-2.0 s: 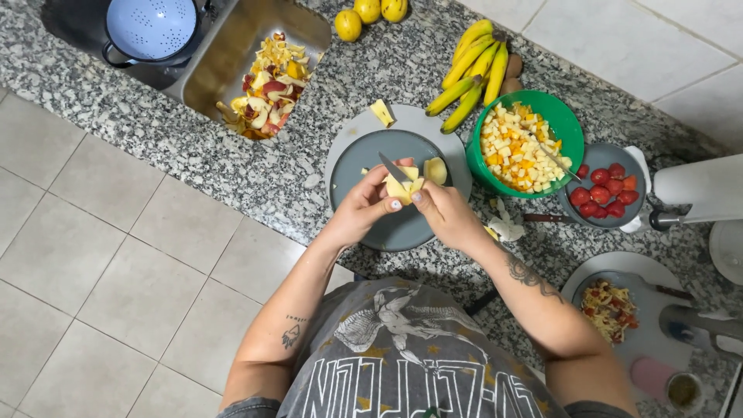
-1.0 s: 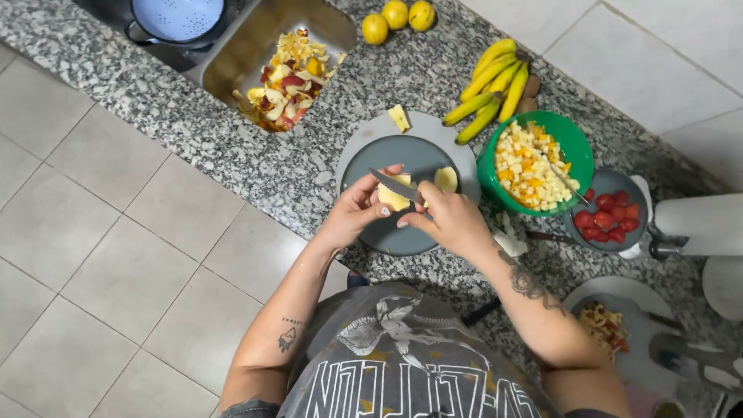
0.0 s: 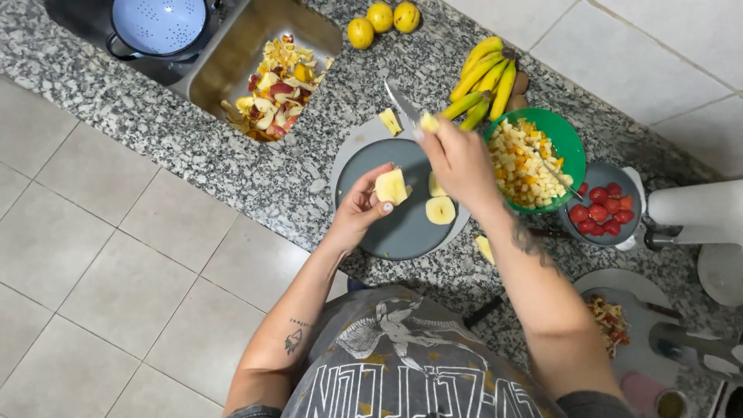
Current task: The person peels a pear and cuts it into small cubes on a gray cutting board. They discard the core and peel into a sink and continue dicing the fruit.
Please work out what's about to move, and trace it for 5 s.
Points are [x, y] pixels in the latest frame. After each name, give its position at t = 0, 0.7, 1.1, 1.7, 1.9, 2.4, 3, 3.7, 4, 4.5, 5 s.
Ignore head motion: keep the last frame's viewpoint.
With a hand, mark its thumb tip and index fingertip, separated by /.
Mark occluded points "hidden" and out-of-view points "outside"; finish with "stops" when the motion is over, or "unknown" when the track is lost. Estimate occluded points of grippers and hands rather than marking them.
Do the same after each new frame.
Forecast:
small serrated knife: [409, 111] [427, 180] [438, 192] [437, 191] [437, 188] [436, 187] [441, 201] [440, 193] [429, 184] [408, 187] [395, 200]
peeled pear chunk: [391, 187] [385, 201] [418, 207] [420, 202] [425, 205] [427, 204] [427, 211] [428, 207] [425, 203] [414, 200] [384, 207]
left hand: [394, 205]/[389, 166] [381, 198]/[381, 183] [413, 207]/[416, 186] [413, 204]/[423, 188] [419, 206]/[429, 193] [423, 204]/[433, 196] [416, 208]/[427, 189] [420, 209]/[422, 194] [419, 205]/[420, 193] [405, 202]/[405, 195] [381, 203]/[384, 201]
right hand: [416, 129]/[426, 143] [436, 194]/[431, 200] [427, 226]/[446, 215] [420, 225]/[449, 217] [421, 223]/[452, 216] [419, 222]/[450, 215] [427, 233]/[447, 221] [417, 230]/[457, 218] [414, 221]/[445, 218] [405, 216]/[426, 218] [401, 207]/[396, 223]

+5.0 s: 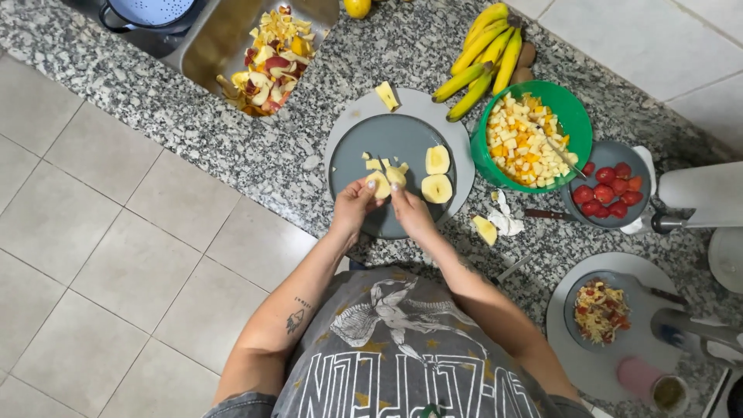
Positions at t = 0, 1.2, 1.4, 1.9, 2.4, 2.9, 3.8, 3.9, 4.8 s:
small serrated knife: [388, 178] [376, 193] [388, 209] [373, 199] [380, 210] [361, 198] [398, 200] [390, 199] [392, 212]
peeled pear chunk: [377, 185] [366, 190] [367, 192] [366, 194] [366, 194] [363, 193] [369, 195] stops
thin peeled pear slice: [396, 176] [412, 176] stops
left hand: [374, 180]/[378, 179] [371, 205]/[357, 185] [370, 206]/[357, 185] [364, 207]/[354, 188] [360, 207]/[352, 190] [358, 206]/[352, 192] [373, 210]/[369, 184] stops
right hand: [394, 184]/[390, 201] [393, 221]/[380, 197] [409, 239]/[395, 216] [385, 220]/[373, 197] [398, 239]/[386, 216] [382, 228]/[368, 202] [414, 229]/[404, 207] [405, 227]/[395, 205] [409, 243]/[397, 219]

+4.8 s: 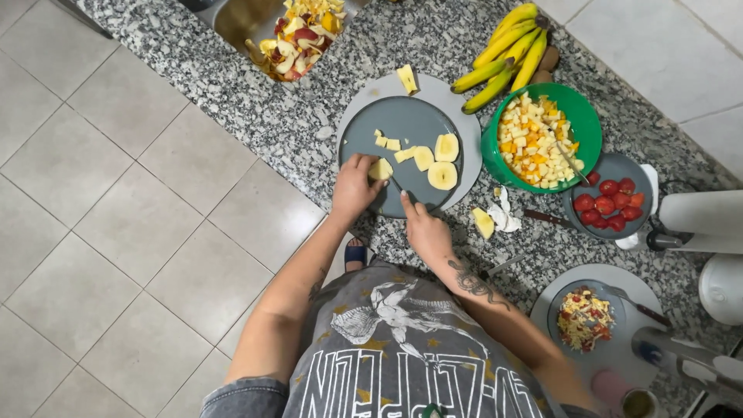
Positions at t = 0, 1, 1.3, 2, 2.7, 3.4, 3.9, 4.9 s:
small serrated knife: [399, 187] [393, 183] [386, 176] [391, 190] [376, 174] [424, 192] [395, 193] [386, 175]
thin peeled pear slice: [423, 158] [423, 158] [423, 158] [423, 158] [423, 158] [425, 158] [393, 127] [375, 168]
left hand: [385, 184]/[377, 161] [381, 183]/[375, 167] [373, 184]/[370, 170] [374, 182]/[369, 169] [369, 182]/[366, 171] [404, 168]/[410, 153] [396, 139]/[403, 123] [374, 181]/[369, 165]
right hand: [412, 219]/[404, 194] [407, 217]/[398, 191] [399, 211]/[392, 187] [402, 221]/[395, 196] [389, 205]/[380, 181] [440, 217]/[429, 198] [400, 200]/[394, 192] [401, 203]/[391, 179]

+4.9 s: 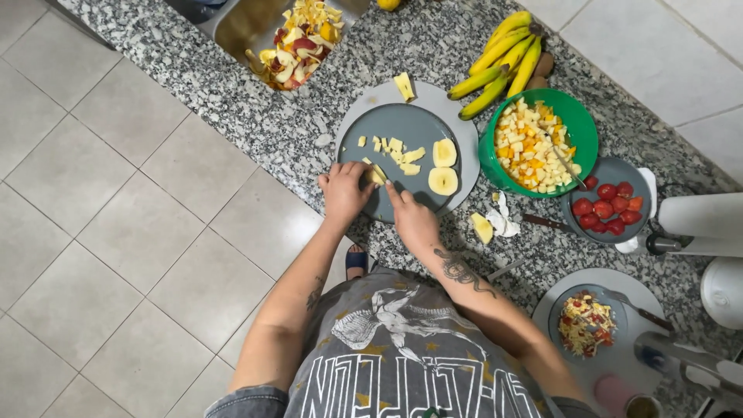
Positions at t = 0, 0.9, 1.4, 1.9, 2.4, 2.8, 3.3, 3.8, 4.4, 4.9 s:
small serrated knife: [384, 180] [381, 180] [385, 189] [411, 185] [395, 177] [396, 184] [386, 175] [387, 179] [384, 182] [374, 178]
right hand: [399, 207]/[389, 184] [398, 212]/[388, 187] [403, 219]/[389, 194] [423, 216]/[416, 194] [405, 210]/[400, 187] [408, 214]/[400, 190] [396, 205]/[390, 180] [398, 208]/[392, 183] [396, 208]/[388, 184] [391, 208]/[379, 183]

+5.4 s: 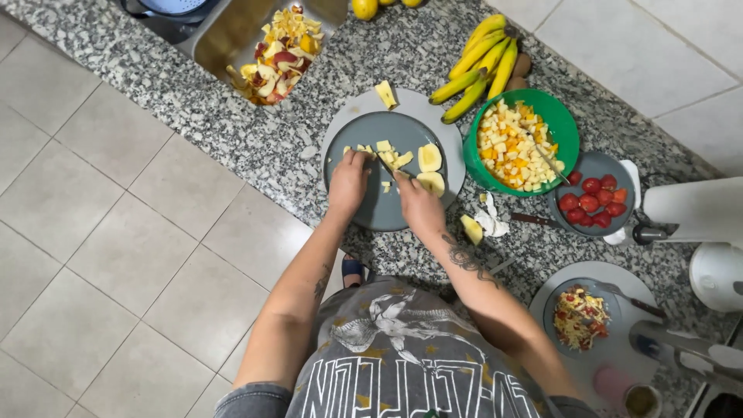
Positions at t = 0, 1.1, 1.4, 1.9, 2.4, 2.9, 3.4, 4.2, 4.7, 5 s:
small serrated knife: [389, 168] [496, 179] [475, 185] [444, 196] [427, 189] [429, 177] [409, 66] [430, 171] [451, 189] [443, 175]
round peeled pear half: [431, 183] [437, 181] [438, 192] [386, 219] [400, 194] [414, 193] [392, 189] [401, 178] [429, 194] [422, 191]
left hand: [368, 170]/[367, 156] [429, 185]/[422, 171] [439, 190]/[442, 179] [398, 219]/[406, 193] [412, 192]/[407, 173] [420, 185]/[417, 173] [381, 176]/[387, 172] [392, 189]/[393, 151] [420, 203]/[433, 178] [418, 196]/[429, 172]
right hand: [404, 190]/[399, 174] [502, 206]/[503, 198] [479, 200]/[479, 204] [449, 209]/[451, 215] [421, 210]/[431, 218] [428, 193]/[440, 206] [428, 71]/[423, 104] [400, 216]/[427, 193] [412, 222]/[449, 192] [412, 225]/[460, 195]

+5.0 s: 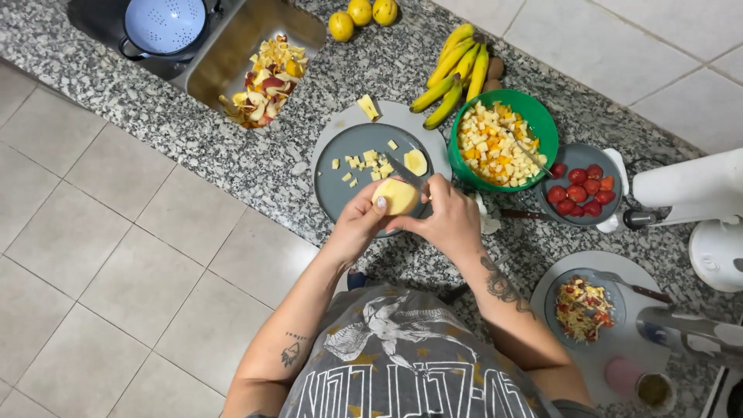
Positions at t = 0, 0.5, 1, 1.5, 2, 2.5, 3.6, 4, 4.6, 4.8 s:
small serrated knife: [411, 179] [413, 181] [399, 177] [374, 182] [400, 185] [404, 200] [389, 198] [378, 185] [385, 178] [382, 177]
round peeled pear half: [396, 196] [400, 197] [394, 183] [387, 177] [376, 193] [393, 190] [394, 201] [386, 193] [378, 204] [379, 205]
left hand: [388, 200]/[399, 177] [400, 206]/[401, 179] [400, 185]/[398, 168] [394, 177]/[391, 170] [371, 185]/[376, 180] [374, 185]/[386, 182] [386, 195]/[390, 192] [378, 188]/[379, 189] stops
right hand: [386, 228]/[429, 196] [392, 222]/[429, 201] [390, 206]/[420, 194] [391, 200]/[409, 199] [401, 192]/[401, 208] [403, 200]/[413, 203] [377, 215]/[389, 198] [379, 197]/[384, 215] [373, 224]/[397, 203] [370, 225]/[395, 204]

